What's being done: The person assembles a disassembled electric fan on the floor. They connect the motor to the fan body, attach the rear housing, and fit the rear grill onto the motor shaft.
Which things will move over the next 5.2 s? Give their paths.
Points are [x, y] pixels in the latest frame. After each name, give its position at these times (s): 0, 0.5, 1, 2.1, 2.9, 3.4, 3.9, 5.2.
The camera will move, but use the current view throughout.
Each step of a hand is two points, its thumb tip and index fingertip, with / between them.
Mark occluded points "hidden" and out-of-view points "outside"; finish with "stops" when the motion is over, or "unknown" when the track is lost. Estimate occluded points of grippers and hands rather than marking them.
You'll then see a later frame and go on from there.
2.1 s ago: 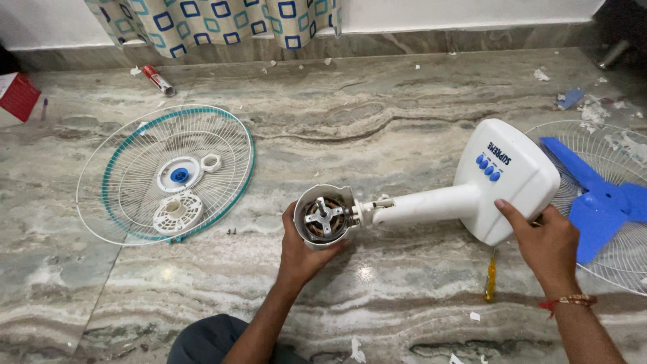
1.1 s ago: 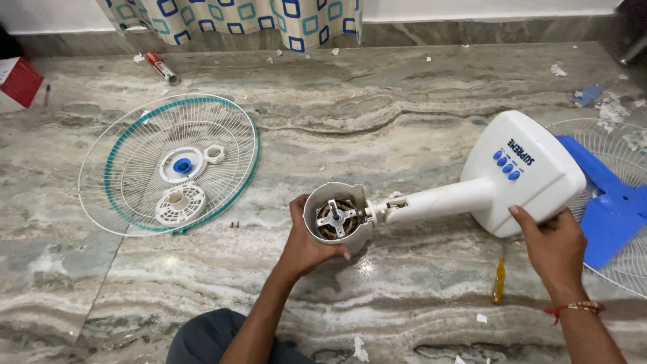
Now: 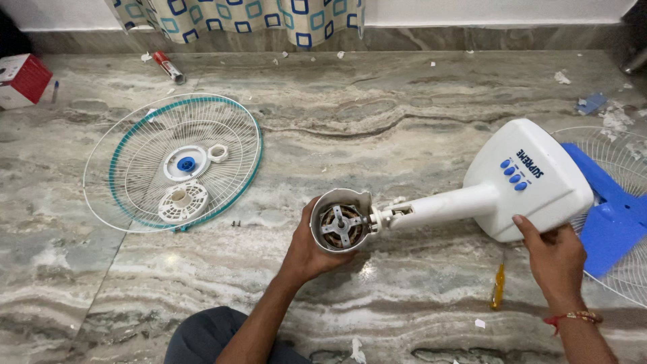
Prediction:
left hand: [356, 255]/[327, 195] [348, 246]/[315, 181] [339, 209]/[342, 202] [354, 247]/[329, 188] [353, 252]/[324, 185] [352, 249]/[319, 184] [353, 256]/[312, 190] [429, 322]/[412, 261]
right hand: [517, 220]/[531, 224] [519, 221]/[533, 225] [514, 220]/[528, 221] [518, 219]/[538, 225] [520, 219]/[540, 223] [518, 222]/[536, 227] [519, 228]/[553, 219] [408, 275]/[390, 259]

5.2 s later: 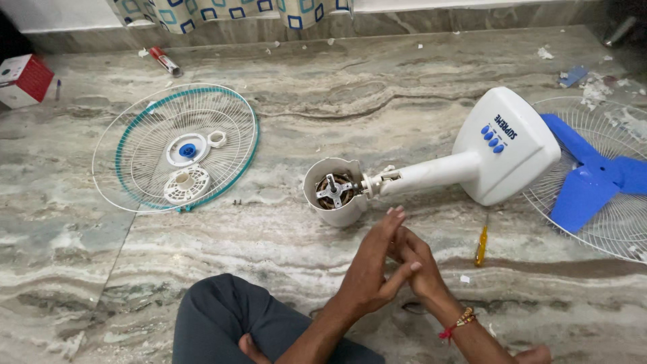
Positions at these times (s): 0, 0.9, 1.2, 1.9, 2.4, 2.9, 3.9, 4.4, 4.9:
round white slotted motor cover: [186, 185] [186, 185] [186, 185] [186, 185] [186, 185] [186, 185] [185, 165] [265, 145] [352, 184]
left hand: [417, 266]/[400, 216] [360, 228]/[404, 224] [370, 228]/[391, 215] [343, 229]/[347, 213] [289, 222]/[292, 214] [210, 175]/[207, 170] [208, 171]/[152, 154] [292, 160]/[234, 136] [377, 217]/[330, 166]
right hand: [399, 234]/[383, 223] [379, 248]/[384, 210] [411, 226]/[425, 205] [399, 237]/[406, 216] [388, 246]/[400, 224] [393, 247]/[403, 225] [417, 221]/[423, 209] [428, 210]/[434, 198] [473, 183]/[474, 172]

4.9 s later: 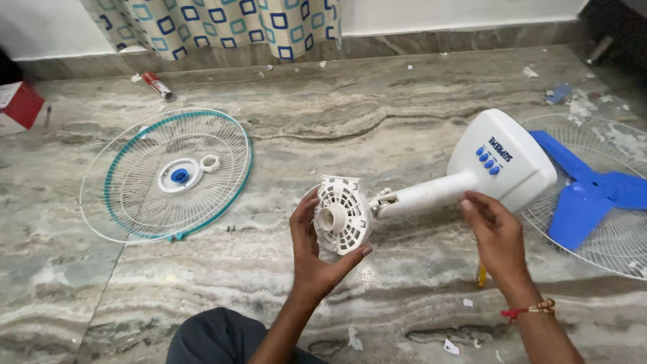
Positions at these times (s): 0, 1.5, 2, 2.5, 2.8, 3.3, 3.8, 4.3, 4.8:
white fan body with motor: [441, 190] [438, 190] [433, 191] [429, 198] [428, 193] [428, 194] [429, 193] [428, 195] [439, 193]
round white slotted motor cover: [341, 215] [449, 220] [469, 213] [478, 211] [476, 212] [473, 212] [471, 212] [467, 211] [512, 205]
left hand: [369, 249]/[318, 197] [372, 248]/[306, 196] [360, 231]/[314, 191] [357, 238]/[316, 194] [360, 236]/[314, 198] [360, 236]/[326, 200] [358, 232]/[330, 204] [358, 232]/[330, 204] [343, 221]/[334, 202]
right hand: [466, 206]/[466, 195] [471, 220]/[470, 209] [492, 215]/[492, 205] [500, 213]/[500, 202] [499, 214]/[500, 203] [495, 214]/[494, 205] [493, 215]/[495, 207] [488, 220]/[492, 206] [530, 207]/[538, 190]

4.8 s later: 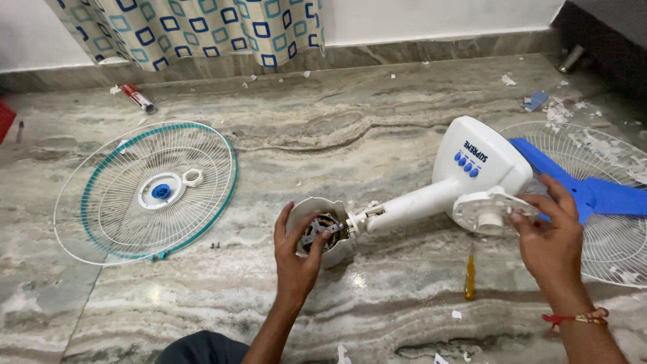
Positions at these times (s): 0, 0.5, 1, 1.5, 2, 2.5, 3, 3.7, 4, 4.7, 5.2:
white fan body with motor: [423, 201] [418, 199] [426, 208] [430, 207] [432, 213] [432, 216] [428, 214] [428, 214] [428, 214] [434, 212] [438, 216]
round white slotted motor cover: [491, 213] [478, 210] [487, 231] [496, 236] [499, 245] [500, 247] [496, 243] [495, 246] [496, 242] [508, 250] [517, 259]
left hand: [326, 234]/[316, 215] [320, 228]/[324, 225] [318, 226]/[320, 221] [319, 230]/[323, 227] [320, 236]/[322, 232] [321, 239]/[323, 232] [321, 236]/[324, 227] [201, 179]/[238, 173] [286, 215]/[284, 182] [325, 214]/[314, 190] [330, 221]/[308, 191]
right hand: [510, 215]/[517, 197] [494, 209]/[501, 194] [500, 237]/[505, 221] [509, 243]/[508, 226] [515, 252]/[510, 235] [512, 253]/[511, 235] [509, 250]/[507, 232] [505, 251]/[505, 233] [508, 249]/[507, 231] [522, 256]/[519, 237] [531, 268]/[530, 247]

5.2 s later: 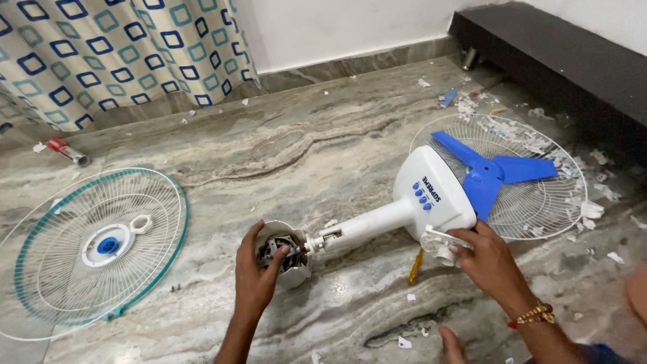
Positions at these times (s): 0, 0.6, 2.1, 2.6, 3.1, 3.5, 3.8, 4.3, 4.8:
white fan body with motor: [378, 220] [375, 223] [381, 224] [378, 222] [377, 223] [374, 223] [363, 227] stops
round white slotted motor cover: [443, 245] [438, 242] [308, 246] [303, 249] [281, 253] [246, 259] [255, 260] [257, 257] [259, 254]
left hand: [285, 247]/[261, 223] [278, 257]/[243, 232] [292, 301]/[240, 224] [311, 307]/[262, 234] [300, 294]/[239, 238] [262, 288]/[198, 244] [264, 301]/[212, 239] [264, 301]/[218, 232] [268, 296]/[224, 231]
right hand: [454, 249]/[450, 233] [455, 250]/[454, 236] [338, 253]/[338, 233] [334, 260]/[330, 236] [332, 260]/[326, 240] [324, 268]/[321, 241] [297, 285]/[302, 230] [281, 286]/[278, 227] [280, 281]/[283, 224]

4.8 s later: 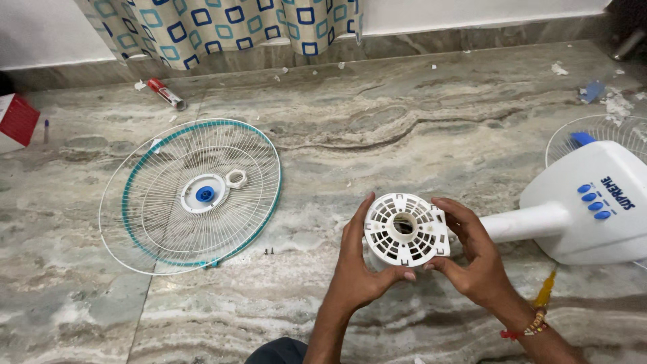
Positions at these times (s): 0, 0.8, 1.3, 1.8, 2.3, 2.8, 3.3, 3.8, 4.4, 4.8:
white fan body with motor: [516, 224] [510, 234] [530, 228] [536, 227] [541, 225] [539, 224] [538, 230] [537, 229] [532, 235] [537, 242]
round white slotted motor cover: [405, 230] [409, 243] [411, 242] [411, 241] [412, 240] [414, 242] [409, 236] [409, 240] [411, 239] [406, 236]
left hand: [418, 279]/[368, 197] [419, 297]/[378, 211] [421, 294]/[381, 212] [423, 289]/[382, 209] [426, 289]/[383, 209] [429, 287]/[379, 211] [427, 273]/[376, 212] [429, 278]/[373, 210] [428, 280]/[374, 210] [424, 273]/[369, 207]
right hand: [424, 265]/[438, 202] [432, 281]/[446, 220] [432, 280]/[445, 218] [436, 275]/[449, 212] [433, 273]/[444, 211] [441, 263]/[443, 212] [439, 255]/[441, 209] [440, 273]/[447, 209] [476, 265]/[473, 225] [474, 263]/[476, 228]

